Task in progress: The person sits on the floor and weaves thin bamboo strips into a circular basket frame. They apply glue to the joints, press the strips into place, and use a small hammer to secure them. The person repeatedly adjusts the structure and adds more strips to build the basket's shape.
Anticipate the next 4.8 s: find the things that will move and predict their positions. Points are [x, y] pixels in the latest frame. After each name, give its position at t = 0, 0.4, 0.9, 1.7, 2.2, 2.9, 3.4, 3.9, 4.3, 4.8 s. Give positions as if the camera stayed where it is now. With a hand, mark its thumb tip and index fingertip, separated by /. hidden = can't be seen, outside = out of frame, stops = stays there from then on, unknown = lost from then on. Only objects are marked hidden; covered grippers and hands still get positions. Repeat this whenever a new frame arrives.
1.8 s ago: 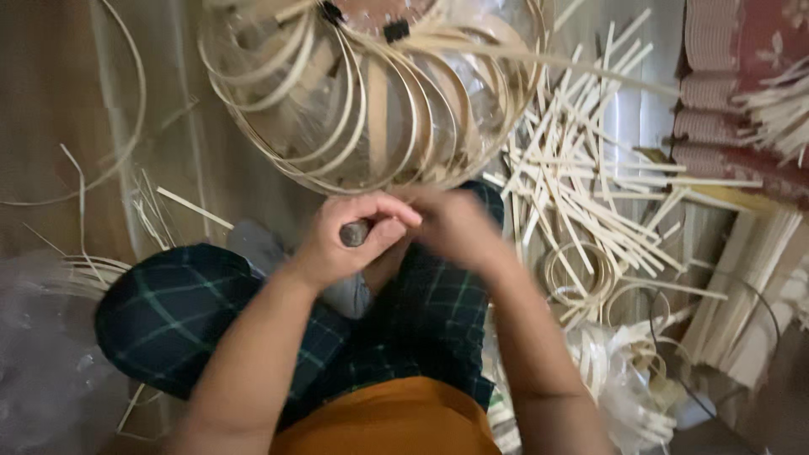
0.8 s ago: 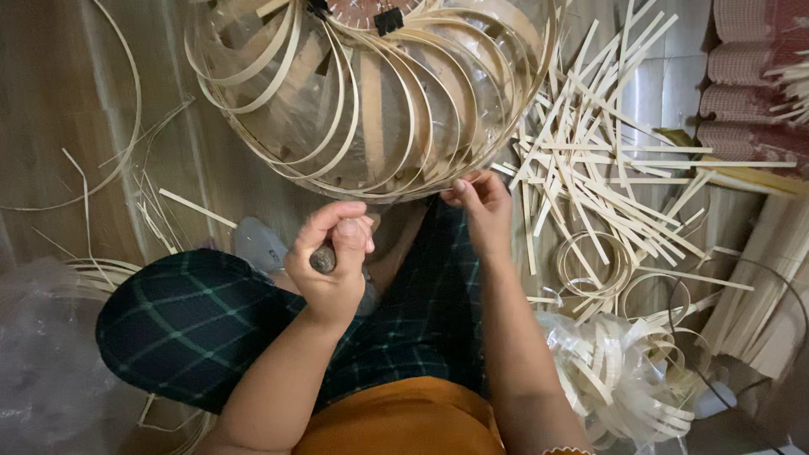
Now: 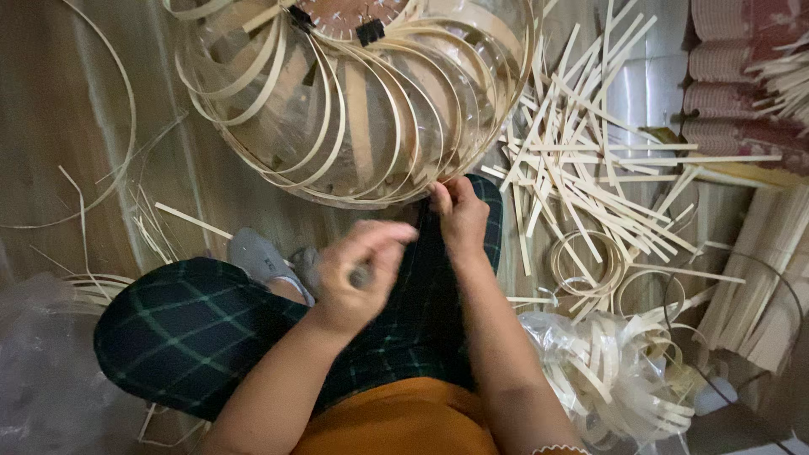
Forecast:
round bamboo basket frame: [358, 51] [352, 47] [352, 28] [331, 24] [345, 31] stops
small dark hammer: [359, 276] [427, 289] [528, 200] hidden hidden hidden hidden hidden hidden hidden
white glue bottle with yellow cap: hidden hidden outside outside outside outside outside [467, 84] [433, 82] [427, 81]
black binder clip: [370, 32] [370, 32] [370, 32] [370, 32] [358, 37] outside [462, 28] [504, 98] [463, 96] [453, 94]
left hand: [396, 240]/[403, 228] [464, 281]/[469, 233] [388, 184]/[386, 143] [427, 147]/[410, 85] [436, 150]/[424, 91] [439, 147]/[423, 83] [443, 150]/[424, 87] [445, 148]/[425, 86] [442, 143]/[427, 99] [446, 146]/[427, 97]
right hand: [433, 185]/[442, 179] [431, 225]/[411, 220] [492, 185]/[482, 184] [500, 223]/[513, 221] [381, 58]/[372, 18] outside outside [472, 101]/[485, 71] [433, 102]/[453, 63] [428, 100]/[444, 62]

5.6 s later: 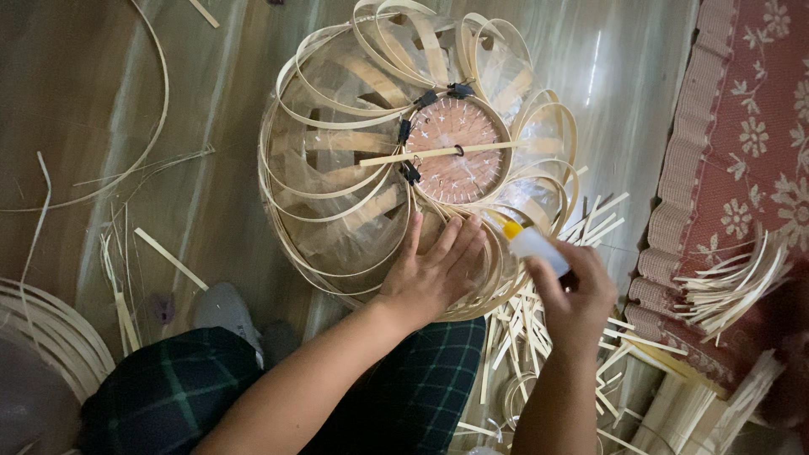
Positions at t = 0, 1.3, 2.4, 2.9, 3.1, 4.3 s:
white glue bottle with yellow cap: [535, 249] [490, 122] stops
black binder clip: [568, 281] [546, 172] [514, 242] hidden hidden [459, 204]
right hand: [532, 257]/[548, 244] [520, 168]/[527, 148] [495, 225]/[502, 220] [514, 232]/[504, 225] [506, 194]/[494, 197] [468, 207]/[466, 191]

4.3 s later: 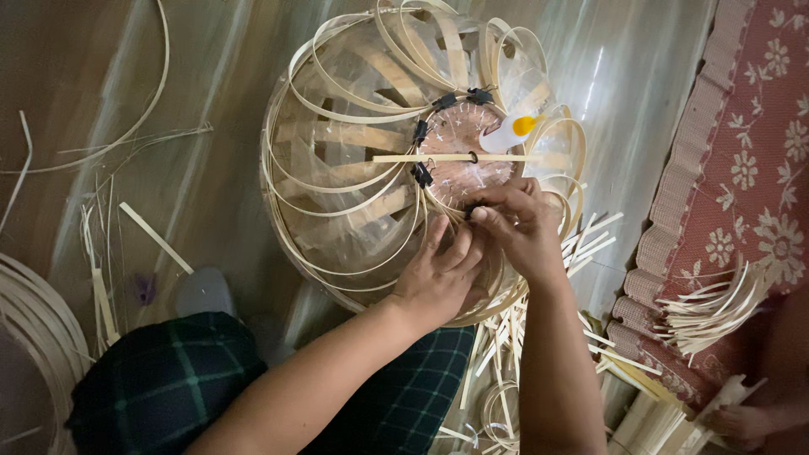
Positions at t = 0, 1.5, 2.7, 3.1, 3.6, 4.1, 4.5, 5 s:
round bamboo basket frame: [422, 161] [422, 161] [422, 161] [422, 161] [422, 161] [422, 162] [405, 158] [404, 172]
black binder clip: [421, 174] [421, 174] hidden [439, 198] [450, 195] stops
left hand: [484, 293]/[476, 245] [481, 289]/[483, 232] [481, 282]/[478, 225] [479, 286]/[481, 236] [480, 287]/[486, 233] [452, 311]/[445, 259] [301, 273]/[277, 259] [282, 258]/[265, 247]
right hand: [477, 214]/[476, 198] [470, 200]/[483, 167] [463, 197]/[469, 182] [448, 203]/[457, 185] [483, 216]/[498, 177] [511, 289]/[494, 275] [481, 281]/[463, 272] [438, 319]/[428, 306]

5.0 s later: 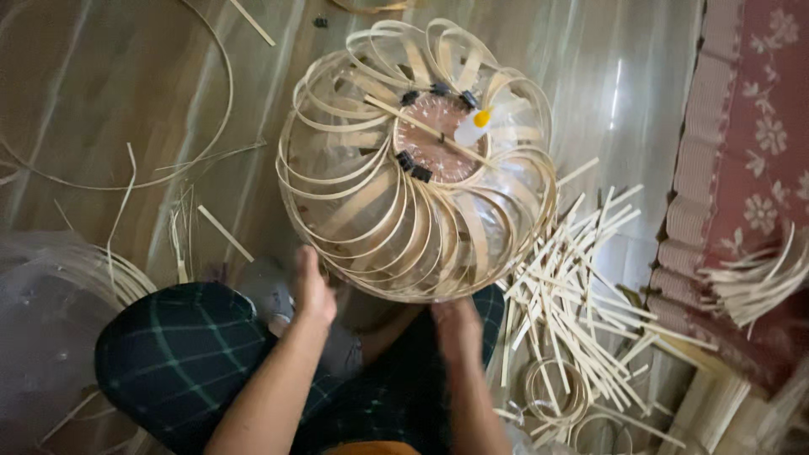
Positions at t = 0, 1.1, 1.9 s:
round bamboo basket frame: [417, 162] [372, 151] [382, 178]
left hand: [303, 244]/[292, 239] [219, 211]/[248, 184] [261, 212]/[271, 199]
right hand: [455, 295]/[446, 284] [429, 312]/[423, 296] [527, 269]/[538, 257]

